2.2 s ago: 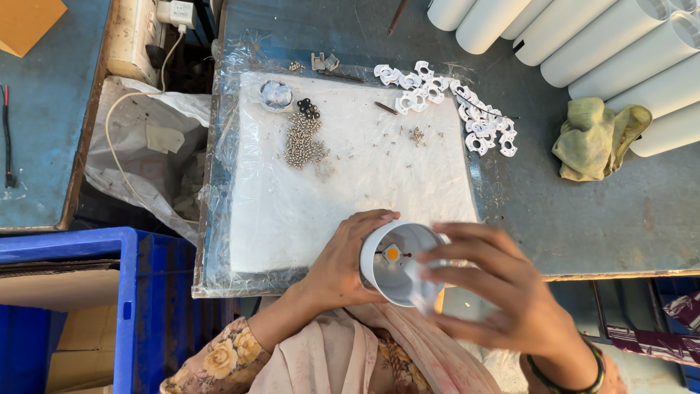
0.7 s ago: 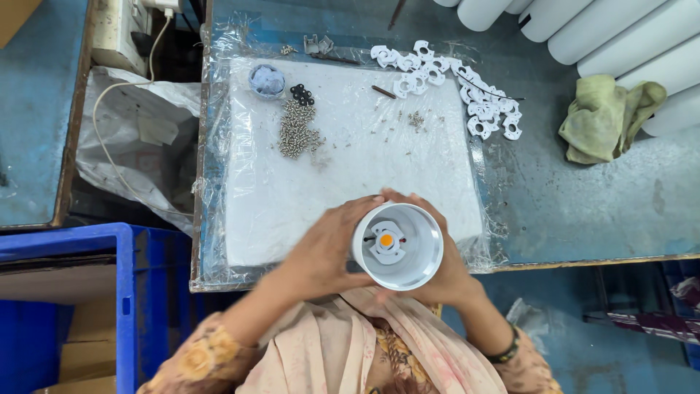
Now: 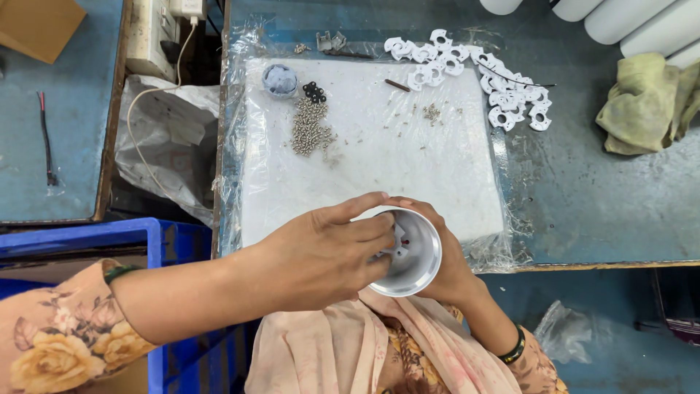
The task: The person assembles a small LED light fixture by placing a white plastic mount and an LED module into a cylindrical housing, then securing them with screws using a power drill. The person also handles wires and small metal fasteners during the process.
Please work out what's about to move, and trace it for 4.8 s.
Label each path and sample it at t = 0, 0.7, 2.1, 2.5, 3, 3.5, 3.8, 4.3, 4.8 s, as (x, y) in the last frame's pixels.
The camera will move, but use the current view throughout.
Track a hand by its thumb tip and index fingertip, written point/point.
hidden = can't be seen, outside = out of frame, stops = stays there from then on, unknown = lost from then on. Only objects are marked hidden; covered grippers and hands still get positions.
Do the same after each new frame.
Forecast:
white cylindrical lamp housing: (400, 252) (402, 245) (403, 246) (404, 246) (408, 248) (403, 234) (391, 226) (378, 227) (375, 225)
white plastic LED mount: (396, 243) (397, 238) (396, 235) (397, 236) (400, 238) (395, 227) (385, 224) (374, 225) (370, 224)
left hand: (352, 283)/(369, 259) (358, 255)/(372, 252) (359, 260)/(356, 254) (358, 260)/(353, 251) (360, 263)/(357, 253) (364, 258)/(371, 245) (351, 257)/(361, 243) (337, 254)/(351, 240) (334, 252)/(345, 241)
right hand: (378, 284)/(404, 206) (380, 283)/(405, 201) (378, 282)/(405, 202) (379, 286)/(406, 203) (381, 286)/(409, 204) (390, 276)/(405, 200) (434, 184)/(433, 172) (409, 140)/(411, 135) (421, 107)/(424, 92)

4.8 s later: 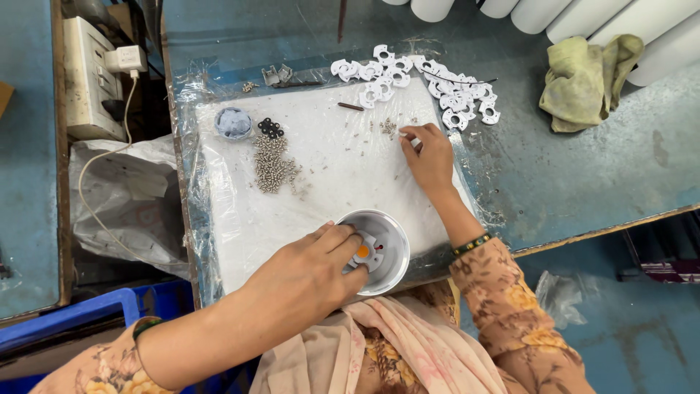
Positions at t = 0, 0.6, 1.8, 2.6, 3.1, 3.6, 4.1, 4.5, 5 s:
white cylindrical lamp housing: (371, 252) (369, 250) (372, 247) (367, 254) (360, 250) (361, 251) (370, 192) (407, 175) (366, 239)
small metal screw: hidden hidden (375, 255) (371, 239) hidden hidden hidden hidden hidden
left hand: (337, 286)/(345, 274) (335, 286)/(344, 271) (338, 291)/(343, 276) (328, 298)/(333, 283) (328, 289)/(336, 278) (325, 291)/(335, 279) (351, 244)/(347, 210) (383, 203)/(400, 187) (345, 295)/(351, 269)
right hand: (390, 127)/(390, 113) (391, 123)/(385, 104) (391, 259)/(383, 247) (380, 246)/(375, 235) outside (393, 206)/(382, 165) (396, 247)/(385, 153) (424, 209)/(420, 155) (358, 277)/(338, 206)

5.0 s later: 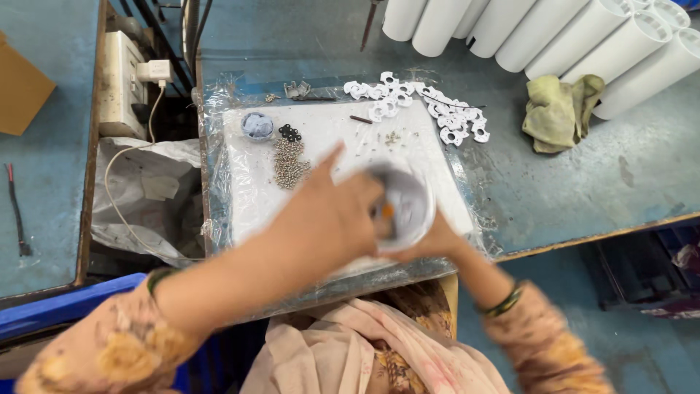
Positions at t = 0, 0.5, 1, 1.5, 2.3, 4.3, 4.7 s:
white cylindrical lamp housing: (396, 208) (393, 248) (391, 246) (394, 244) (381, 247) (365, 231) (365, 241)
white plastic LED mount: hidden (393, 241) (391, 237) (390, 240) hidden (358, 237) (358, 241)
green electric screwdriver: (370, 20) (370, 20) (370, 20) (370, 20) hidden hidden (476, 64)
small metal screw: hidden hidden (406, 174) (420, 188) hidden hidden hidden
left hand: (380, 253)/(385, 230) (367, 278)/(367, 263) (364, 275)/(365, 261) (362, 277)/(360, 265) (358, 281)/(356, 271) (333, 265)/(334, 258) (331, 272)/(335, 264)
right hand: (387, 244)/(367, 185) (372, 245)/(353, 219) (406, 172)/(405, 162) (419, 182)/(420, 180) (396, 246)/(381, 247) unknown

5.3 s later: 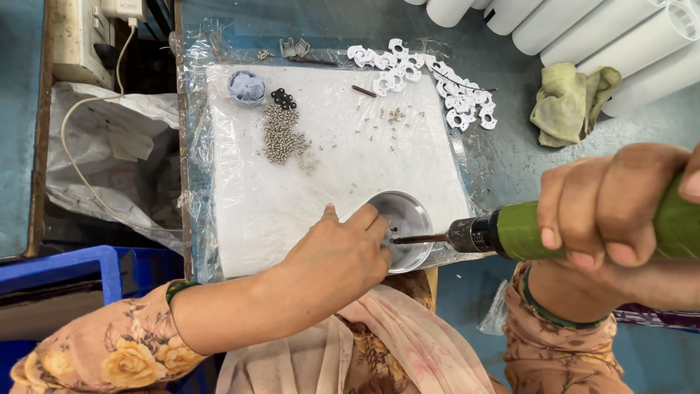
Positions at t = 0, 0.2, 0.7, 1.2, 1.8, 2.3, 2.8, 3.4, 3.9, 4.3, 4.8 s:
green electric screwdriver: (558, 228) (551, 225) (544, 233) (522, 231) (517, 239) (584, 194) (558, 213) (548, 228) stops
left hand: (357, 269)/(359, 257) (357, 268)/(358, 257) (352, 270)/(356, 257) (356, 271)/(358, 256) (358, 272)/(356, 260) (354, 250)/(382, 215) (360, 277)/(390, 213) (365, 256)/(375, 218) (357, 256)/(358, 236) (351, 242)/(357, 234) (352, 245)/(359, 243)
right hand: (666, 236)/(680, 198) (662, 230)/(669, 195) (618, 252)/(645, 227) (622, 215)/(605, 219) (593, 245)/(594, 232) (605, 183)/(635, 172) (583, 197)/(601, 207) (565, 237)/(582, 231) (555, 245)/(579, 231) (567, 238)/(581, 228) (583, 222)/(581, 238)

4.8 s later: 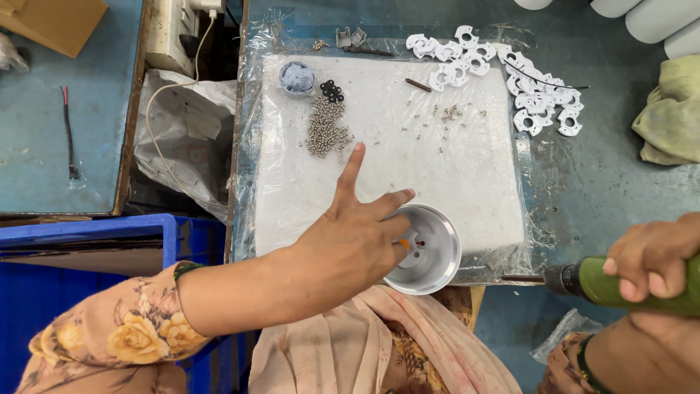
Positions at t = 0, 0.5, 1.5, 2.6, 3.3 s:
white cylindrical lamp housing: (419, 248) (419, 248) (406, 248) (404, 265) (406, 269)
white plastic LED mount: (409, 247) (404, 242) (397, 241) (393, 255) (398, 260)
green electric screwdriver: (621, 281) (616, 282) (660, 115) hidden hidden
left hand: (370, 254)/(379, 253) (373, 237)/(399, 213) (372, 271)/(377, 260) (326, 260)/(337, 223) (314, 246)/(324, 209)
right hand: (680, 278)/(675, 298) (650, 291)/(670, 273) (657, 123)/(653, 77) (404, 317)/(391, 259) (409, 319)/(391, 264)

